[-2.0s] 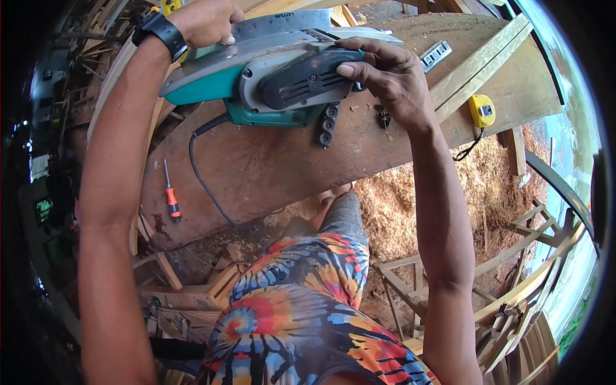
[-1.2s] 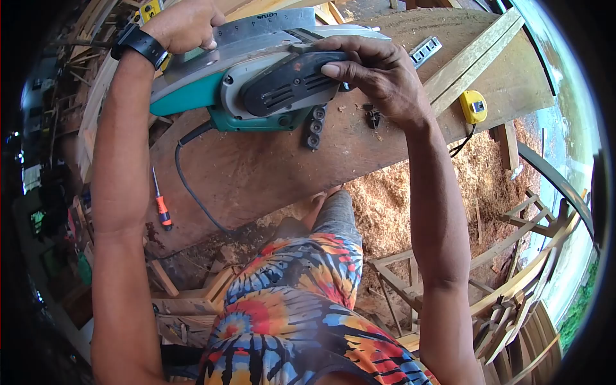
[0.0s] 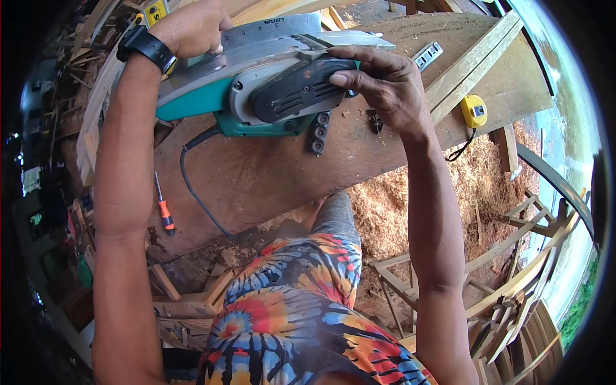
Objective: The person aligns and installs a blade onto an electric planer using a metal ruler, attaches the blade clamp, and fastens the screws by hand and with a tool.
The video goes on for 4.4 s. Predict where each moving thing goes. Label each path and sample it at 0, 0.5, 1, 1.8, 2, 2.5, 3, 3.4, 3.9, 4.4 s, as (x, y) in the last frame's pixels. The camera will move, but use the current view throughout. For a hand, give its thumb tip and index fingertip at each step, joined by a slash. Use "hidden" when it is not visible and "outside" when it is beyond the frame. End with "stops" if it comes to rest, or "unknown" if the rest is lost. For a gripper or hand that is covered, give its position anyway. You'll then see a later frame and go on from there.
metal square ruler with yellow handle: (237, 38) (225, 36) (227, 49) (229, 51) (228, 51) (226, 50) (223, 50) (219, 50) (207, 56) (216, 54)
left hand: (212, 46)/(209, 39) (197, 52)/(203, 36) (207, 57)/(227, 31) (206, 60)/(229, 34) (205, 60)/(226, 37) (208, 57)/(223, 38) (205, 57)/(219, 43) (207, 62)/(218, 49) (200, 67)/(206, 53) (200, 67)/(218, 48)

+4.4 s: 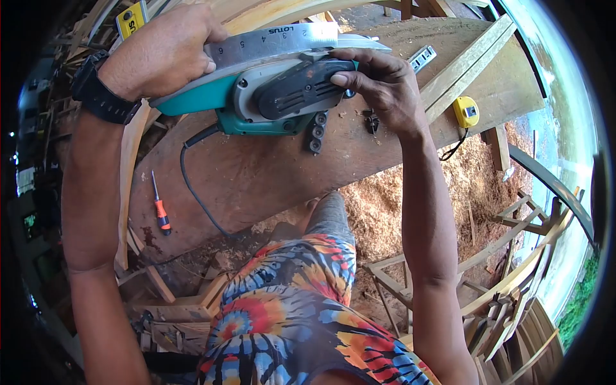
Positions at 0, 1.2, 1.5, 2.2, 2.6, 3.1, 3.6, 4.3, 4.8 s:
teal electric planer: (272, 88) (274, 86) (273, 86) (274, 82) (283, 73) (275, 70) (287, 68) (274, 55) (253, 57)
metal square ruler with yellow handle: (226, 50) (227, 49) (226, 50) (158, 54) (177, 161) (190, 171) (185, 177) stops
small T-handle socket wrench: hidden hidden hidden hidden hidden (374, 34) (374, 34) (374, 34) (372, 47)
left hand: (206, 64)/(224, 46) (211, 62)/(221, 47) (204, 60)/(212, 48) (157, 65)/(157, 54) (189, 164)/(186, 161) (200, 184)/(180, 170) (220, 74)/(200, 36) (323, 103)/(330, 54) (311, 106)/(318, 52)
right hand: (335, 78)/(331, 56) (336, 76)/(332, 55) (334, 77)/(329, 55) (341, 77)/(341, 53) (380, 65)/(384, 44) (354, 76)/(345, 63) (349, 86)/(342, 70) (355, 85)/(346, 64) (367, 49)/(379, 54)

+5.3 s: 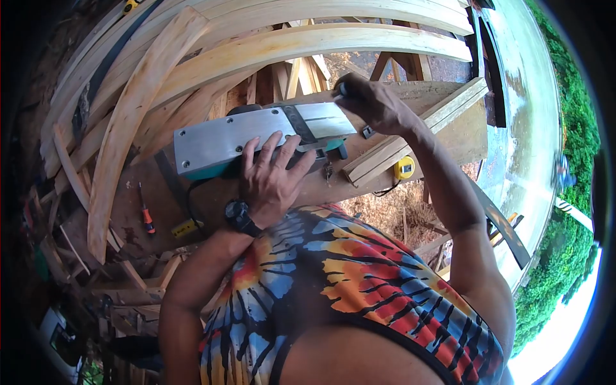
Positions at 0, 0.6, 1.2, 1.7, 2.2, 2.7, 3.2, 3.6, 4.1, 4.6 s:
teal electric planer: (262, 138) (249, 134) (255, 140) (245, 140) (263, 138) stops
small T-handle socket wrench: (340, 93) (307, 127) hidden hidden (320, 130) (321, 131) (317, 131) (323, 128) (324, 129) (308, 102)
left hand: (297, 178)/(312, 152) (294, 174)/(307, 148) (310, 167)/(313, 155) (311, 164)/(306, 155) (309, 171)/(320, 151) stops
right hand: (339, 103)/(339, 93) (314, 134)/(293, 121) (327, 135)/(300, 130) (340, 129)/(320, 122) (326, 138)/(305, 123) (325, 137)/(304, 123) (325, 140)/(304, 125) (328, 137)/(318, 119) (330, 134)/(322, 121) (310, 103)/(299, 92)

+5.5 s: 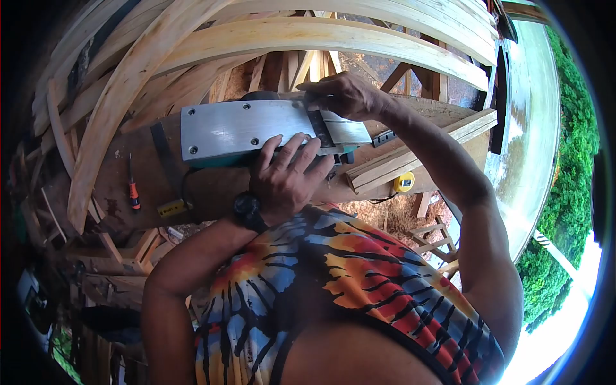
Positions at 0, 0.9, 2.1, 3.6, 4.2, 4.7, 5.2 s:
small T-handle socket wrench: (310, 98) (336, 122) (333, 130) (339, 130) (324, 97) stops
right hand: (314, 105)/(300, 88) (339, 127)/(330, 111) (333, 143)/(327, 119) (343, 142)/(336, 114) (325, 103)/(315, 87) stops

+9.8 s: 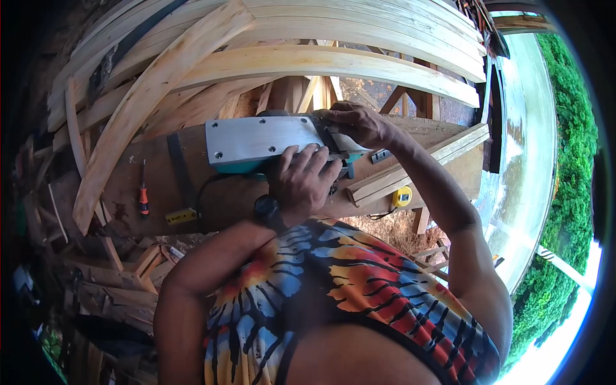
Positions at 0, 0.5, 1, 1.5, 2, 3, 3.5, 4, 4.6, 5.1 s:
small T-handle socket wrench: (324, 119) (325, 123) (331, 128) hidden hidden hidden (336, 128) (338, 133) (337, 128) (334, 129)
right hand: (332, 128)/(316, 112) (333, 135)/(321, 123) (336, 137)/(325, 112) (361, 141)/(338, 116) (357, 145)/(340, 114) (347, 134)/(337, 109) (344, 135)/(330, 118) (338, 133)/(335, 124) (341, 130)/(329, 122) (341, 134)/(325, 126)

